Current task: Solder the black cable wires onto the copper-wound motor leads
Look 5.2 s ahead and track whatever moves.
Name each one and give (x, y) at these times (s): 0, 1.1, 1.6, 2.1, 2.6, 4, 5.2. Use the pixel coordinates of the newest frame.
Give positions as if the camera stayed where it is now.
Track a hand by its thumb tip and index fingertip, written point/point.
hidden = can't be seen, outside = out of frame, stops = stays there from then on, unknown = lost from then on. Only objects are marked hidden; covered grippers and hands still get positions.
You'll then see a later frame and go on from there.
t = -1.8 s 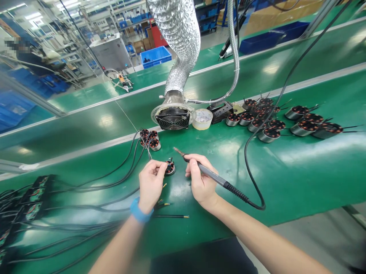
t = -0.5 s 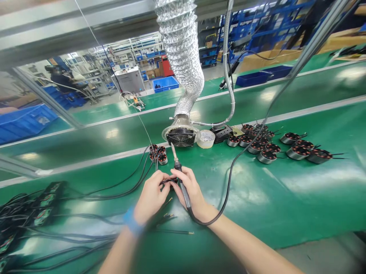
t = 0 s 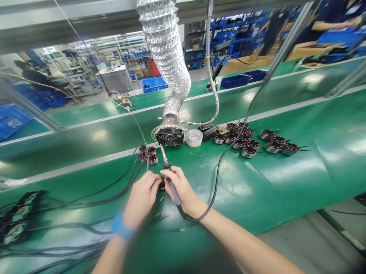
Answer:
soldering iron: (172, 185) (173, 185) (177, 182) (182, 180) (199, 183) (199, 184) (175, 176)
copper-wound motor: (163, 183) (164, 183) (164, 181) (162, 183) (162, 183) (162, 183) (170, 177)
right hand: (168, 182)/(160, 171) (168, 181)/(160, 172) (164, 187)/(168, 169) (170, 178)/(172, 166) (187, 175)/(180, 179) (186, 174)/(180, 176) (173, 181)/(168, 168)

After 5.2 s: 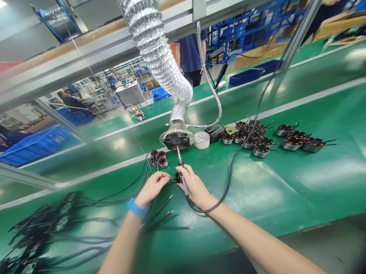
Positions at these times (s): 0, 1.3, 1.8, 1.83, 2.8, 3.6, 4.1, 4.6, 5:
soldering iron: (183, 177) (181, 180) (184, 177) (184, 177) (186, 176) (184, 179) (186, 177) (189, 180) (193, 181)
solder wire: (140, 145) (140, 145) (140, 145) (140, 145) (140, 145) (140, 145) (140, 145) (143, 141) (146, 136)
left hand: (170, 176)/(171, 179) (177, 177)/(171, 184) (179, 177)/(174, 181) (178, 178)/(173, 181) (178, 178)/(173, 179) (178, 177)/(173, 183) (176, 175)/(169, 172) unknown

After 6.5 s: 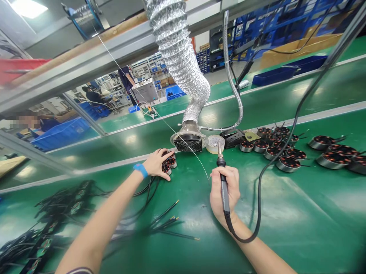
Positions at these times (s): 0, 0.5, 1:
copper-wound motor: (166, 169) (169, 163) (172, 162)
left hand: (170, 181)/(173, 152) (173, 168)/(173, 154) (180, 166)/(172, 154)

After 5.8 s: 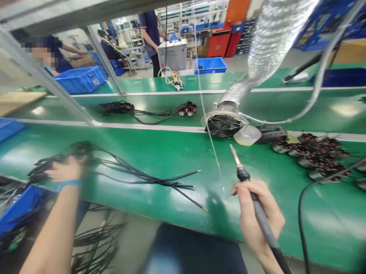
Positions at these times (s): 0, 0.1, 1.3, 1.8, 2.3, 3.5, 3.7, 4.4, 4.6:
soldering iron: (257, 209) (256, 221) hidden hidden (321, 184) (228, 172) (223, 167) stops
copper-wound motor: hidden hidden hidden hidden (305, 178) (216, 171) (212, 167) stops
bundle of black cables with circuit boards: (77, 156) (83, 155) (90, 157) (75, 161) (84, 161) (98, 162) stops
left hand: (80, 158)/(65, 152) (90, 156)/(82, 148) (154, 188)/(149, 179) (119, 169)/(124, 170) (154, 190)/(165, 195) (217, 160)/(212, 166) (204, 158)/(200, 165) (211, 157)/(203, 164) (222, 152)/(210, 160)
right hand: (241, 189)/(238, 193) (234, 197)/(231, 200) unknown

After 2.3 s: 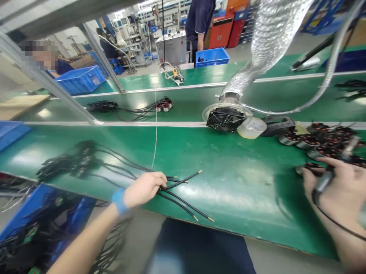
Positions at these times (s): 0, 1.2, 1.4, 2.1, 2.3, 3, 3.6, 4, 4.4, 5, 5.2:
soldering iron: (329, 175) (230, 166) (225, 161) (225, 159) (227, 159) (227, 159) (226, 157) (228, 158) (226, 158) stops
copper-wound motor: (312, 170) (215, 165) (211, 161) (209, 159) (210, 159) (207, 158) stops
bundle of black cables with circuit boards: (83, 158) (97, 158) stops
left hand: (155, 185)/(166, 190) (218, 154)/(213, 160) (205, 153)/(201, 160) (212, 151)/(204, 159) (223, 145)/(211, 154) (220, 152)/(212, 156) (221, 157)/(213, 161) (205, 149)/(199, 152) (175, 179)/(173, 177) (201, 165)/(198, 166) (207, 155)/(206, 158)
right hand: (302, 166)/(323, 155) (219, 173)/(222, 157) (216, 168)/(217, 153) (207, 164)/(218, 150) (208, 164)/(220, 149) (208, 164)/(221, 148) (208, 165)/(221, 148) (209, 162)/(220, 149) stops

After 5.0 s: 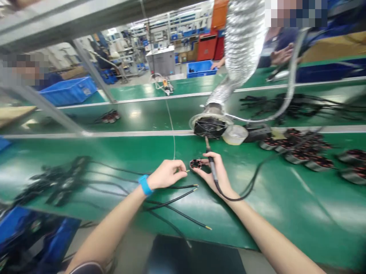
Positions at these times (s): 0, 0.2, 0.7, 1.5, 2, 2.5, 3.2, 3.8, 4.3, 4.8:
soldering iron: (212, 166) (211, 165) (207, 168) (208, 170) (206, 172) (203, 172) (231, 167) (235, 168) (223, 172) (210, 162)
left hand: (189, 174)/(187, 175) (194, 164)/(193, 166) (192, 167)/(190, 169) (192, 166)/(191, 168) (192, 169)/(192, 173) (193, 164)/(190, 169) (190, 161)/(188, 166) (190, 161)/(189, 165) (191, 161)/(189, 165) (190, 164)/(188, 169)
right hand: (195, 168)/(206, 156) (195, 169)/(204, 156) (196, 166)/(197, 159) (195, 164)/(198, 160) (195, 165)/(195, 163) (197, 166)/(192, 162) (214, 160)/(208, 164) (220, 160)/(214, 164) (210, 161)/(206, 160) (199, 167)/(202, 149)

